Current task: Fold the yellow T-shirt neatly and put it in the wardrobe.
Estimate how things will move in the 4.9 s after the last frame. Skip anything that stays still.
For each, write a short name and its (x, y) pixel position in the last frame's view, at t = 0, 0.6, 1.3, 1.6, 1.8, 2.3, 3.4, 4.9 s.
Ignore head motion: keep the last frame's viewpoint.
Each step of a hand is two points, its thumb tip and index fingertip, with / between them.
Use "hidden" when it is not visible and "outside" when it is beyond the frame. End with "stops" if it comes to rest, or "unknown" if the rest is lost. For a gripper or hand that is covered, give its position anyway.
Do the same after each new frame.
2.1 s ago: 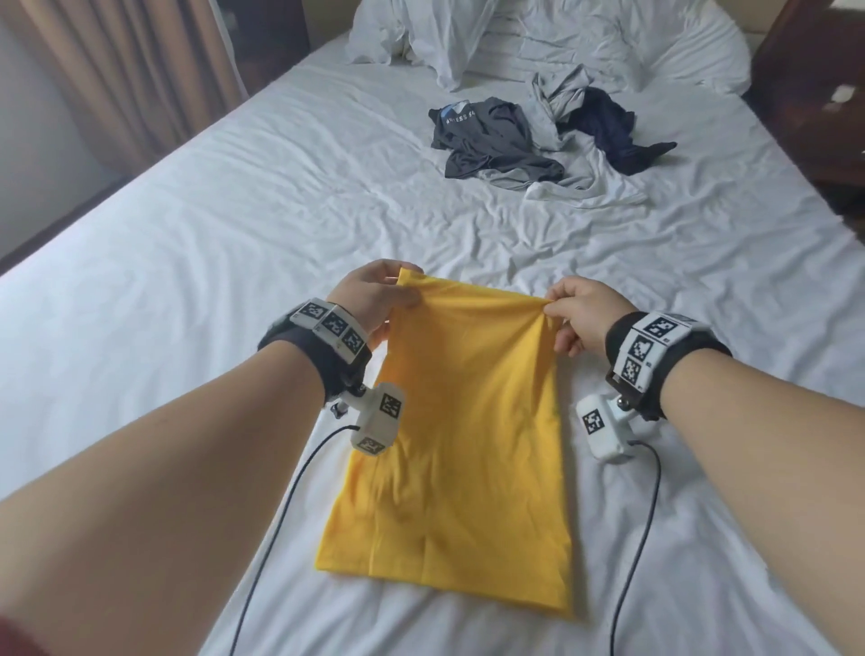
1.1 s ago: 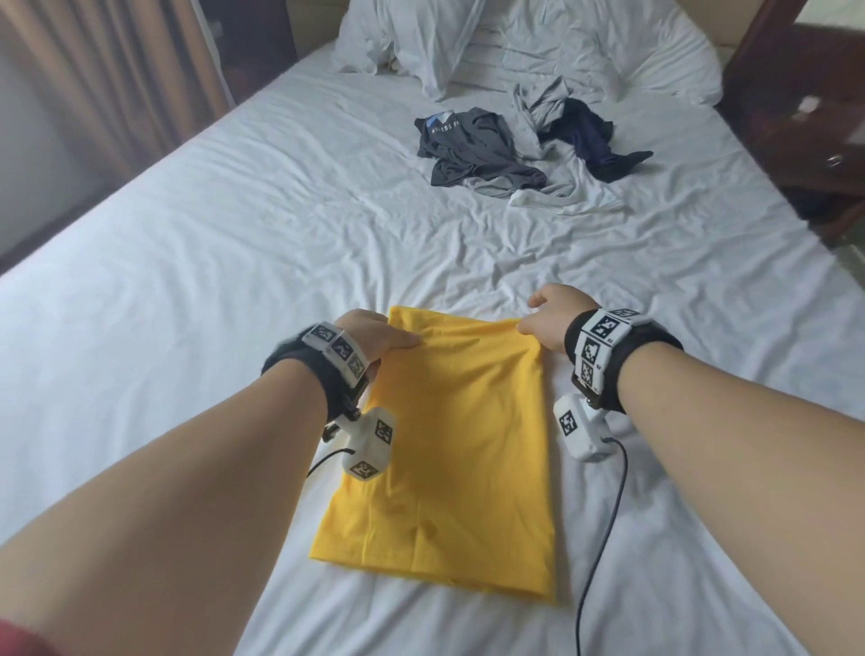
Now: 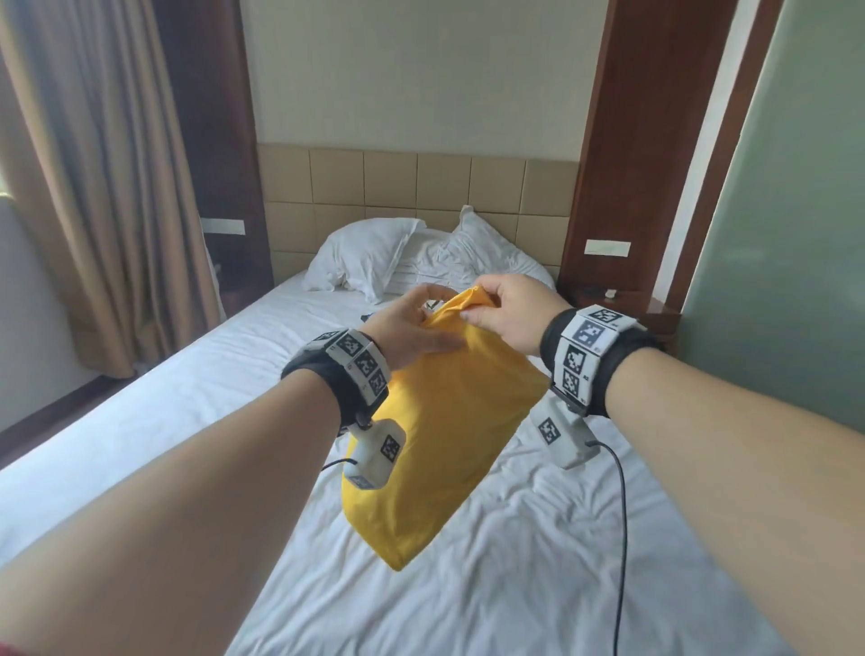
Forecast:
yellow T-shirt: (435, 419) (488, 456) (478, 531) (472, 555) (473, 551) (473, 544) (625, 252) outside
left hand: (473, 342)/(460, 306) (425, 461)/(411, 452) (412, 474)/(402, 476) (413, 494)/(399, 507) (410, 499)/(402, 506) (412, 493)/(408, 496) (561, 244)/(562, 240) outside
right hand: (461, 312)/(474, 317) (568, 365)/(576, 373) (568, 477)/(566, 478) (539, 509)/(553, 522) (529, 490)/(538, 508) (528, 501)/(533, 507) (735, 253)/(734, 252) unknown

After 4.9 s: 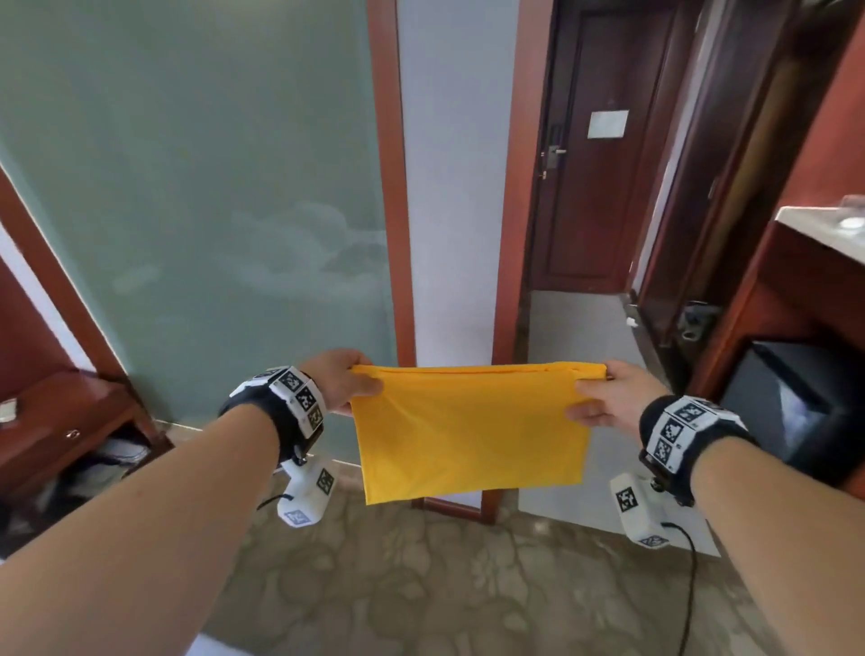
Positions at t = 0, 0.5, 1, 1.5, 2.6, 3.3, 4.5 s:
yellow T-shirt: (476, 429) (560, 401) (631, 327) (699, 289) (697, 189) (702, 142) (740, 61)
left hand: (381, 388)/(378, 378) (484, 358)/(465, 350) (559, 285)/(540, 285) (630, 259)/(623, 261) (650, 169)/(648, 170) (670, 135)/(675, 118) (714, 76)/(715, 46)
right hand: (576, 386)/(582, 381) (654, 368)/(671, 369) (743, 298)/(752, 297) (807, 253)/(812, 255) (767, 169)/(763, 170) (738, 128)/(749, 127) (755, 71)/(773, 31)

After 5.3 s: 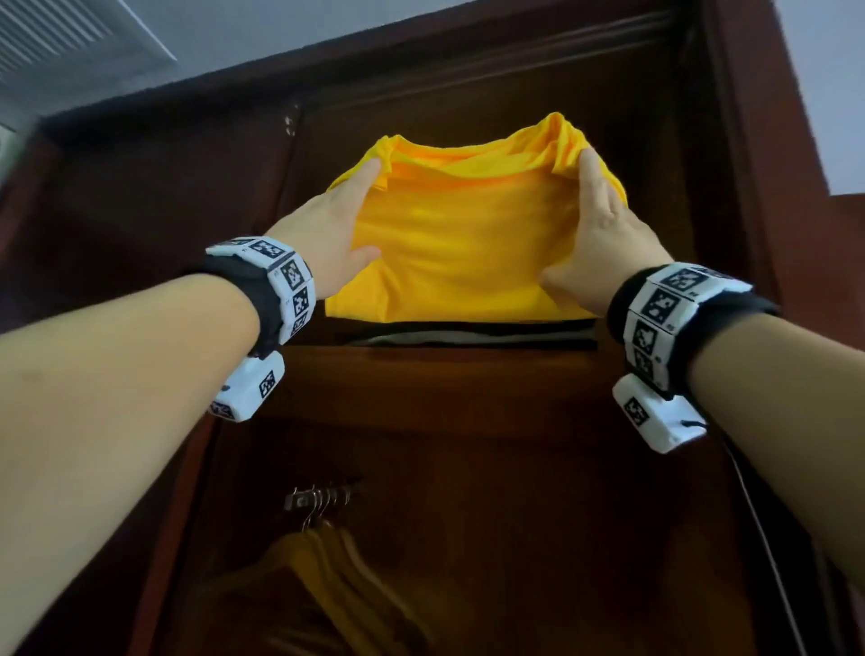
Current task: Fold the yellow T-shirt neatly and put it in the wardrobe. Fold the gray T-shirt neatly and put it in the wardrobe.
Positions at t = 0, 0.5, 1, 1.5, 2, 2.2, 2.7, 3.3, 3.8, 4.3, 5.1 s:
yellow T-shirt: (470, 233) (423, 245) (413, 256) (427, 263) (435, 267) (443, 272) (438, 320) (438, 320) (438, 320) (438, 320) hidden
left hand: (377, 247)/(371, 158) (381, 253)/(378, 182) (374, 266)/(368, 195) (388, 271)/(385, 202) (393, 278)/(392, 212) (400, 286)/(403, 225) (379, 300)/(370, 301) (333, 336)/(335, 340) (377, 327)/(383, 324) (713, 381)/(736, 355) unknown
right hand: (548, 271)/(589, 146) (526, 257)/(554, 154) (506, 178)/(547, 158) (514, 186)/(555, 171) (517, 191)/(558, 179) (518, 205)/(558, 193) (574, 298)/(587, 299) (597, 316)/(578, 325) (659, 348)/(655, 366) outside unknown

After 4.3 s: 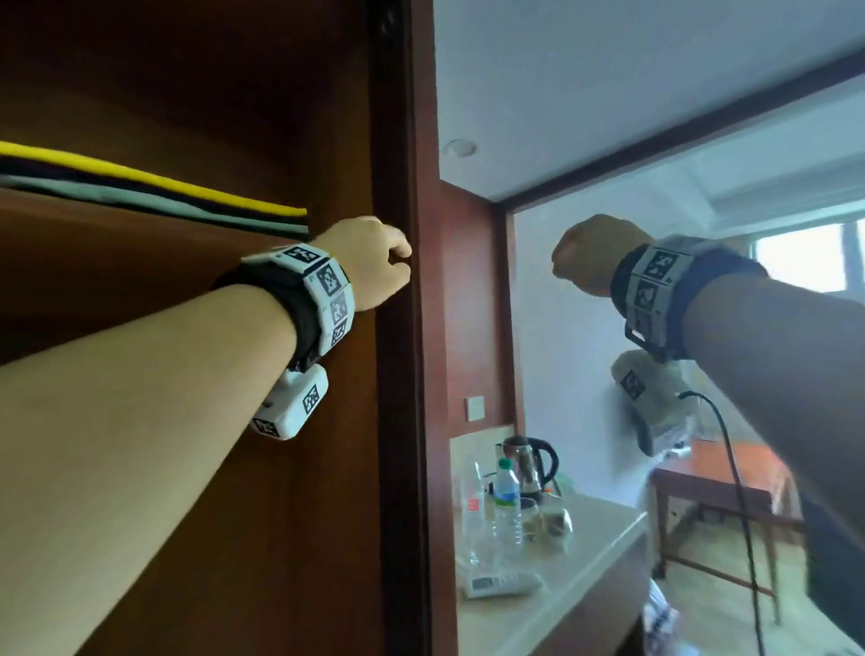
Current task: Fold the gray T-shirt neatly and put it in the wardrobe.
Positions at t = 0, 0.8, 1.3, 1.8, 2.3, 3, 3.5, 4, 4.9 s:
left hand: (410, 265)/(413, 254) outside outside outside outside outside outside outside outside
right hand: (568, 262)/(569, 269) outside outside outside outside outside outside outside outside

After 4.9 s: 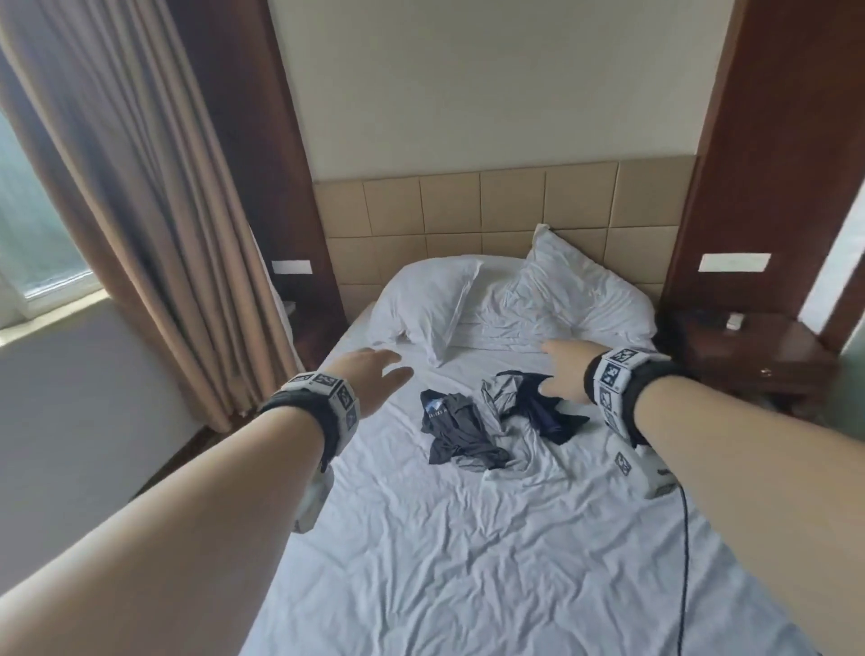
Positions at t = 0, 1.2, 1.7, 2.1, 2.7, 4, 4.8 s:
dark gray printed T-shirt: (458, 431) (458, 431) (458, 431) (460, 431) (459, 448) (480, 556) (481, 564)
left hand: (407, 366)/(396, 354) (491, 483)/(485, 463) (491, 479)/(492, 447) (497, 495)/(487, 490) (494, 515)/(488, 525) (484, 631)/(480, 638) (478, 648)/(480, 655)
right hand: (537, 384)/(547, 351) (550, 516)/(541, 476) (519, 524)/(516, 479) (520, 523)/(519, 480) (521, 528)/(519, 483) outside outside

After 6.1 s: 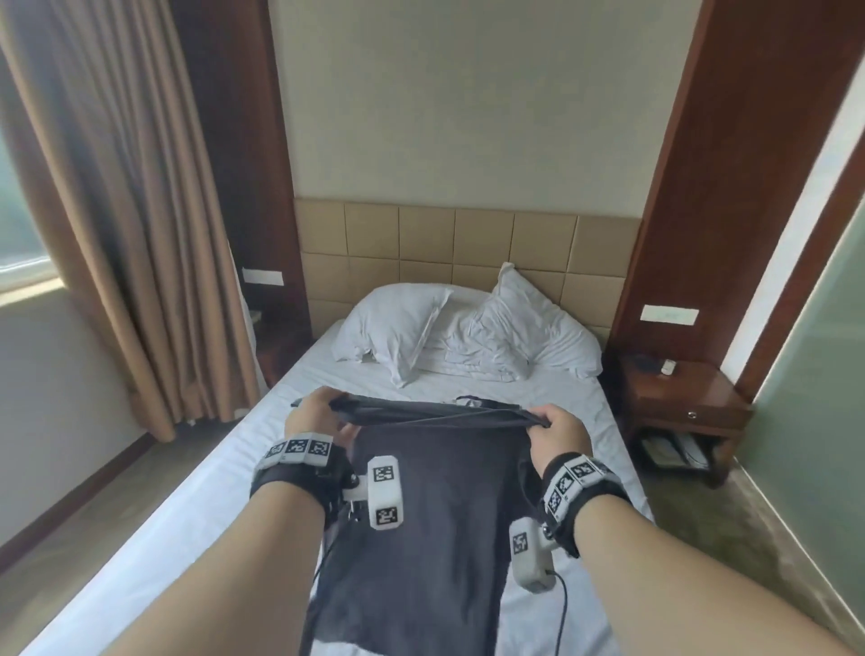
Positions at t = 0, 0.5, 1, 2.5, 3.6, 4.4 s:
dark gray printed T-shirt: (426, 527) (450, 605) outside (477, 422) (450, 596) (447, 616)
left hand: (336, 395)/(334, 395) (342, 475)/(345, 481) outside (377, 301)/(383, 307) outside outside
right hand: (536, 426)/(523, 415) (562, 519)/(561, 534) outside (619, 334)/(616, 321) outside outside

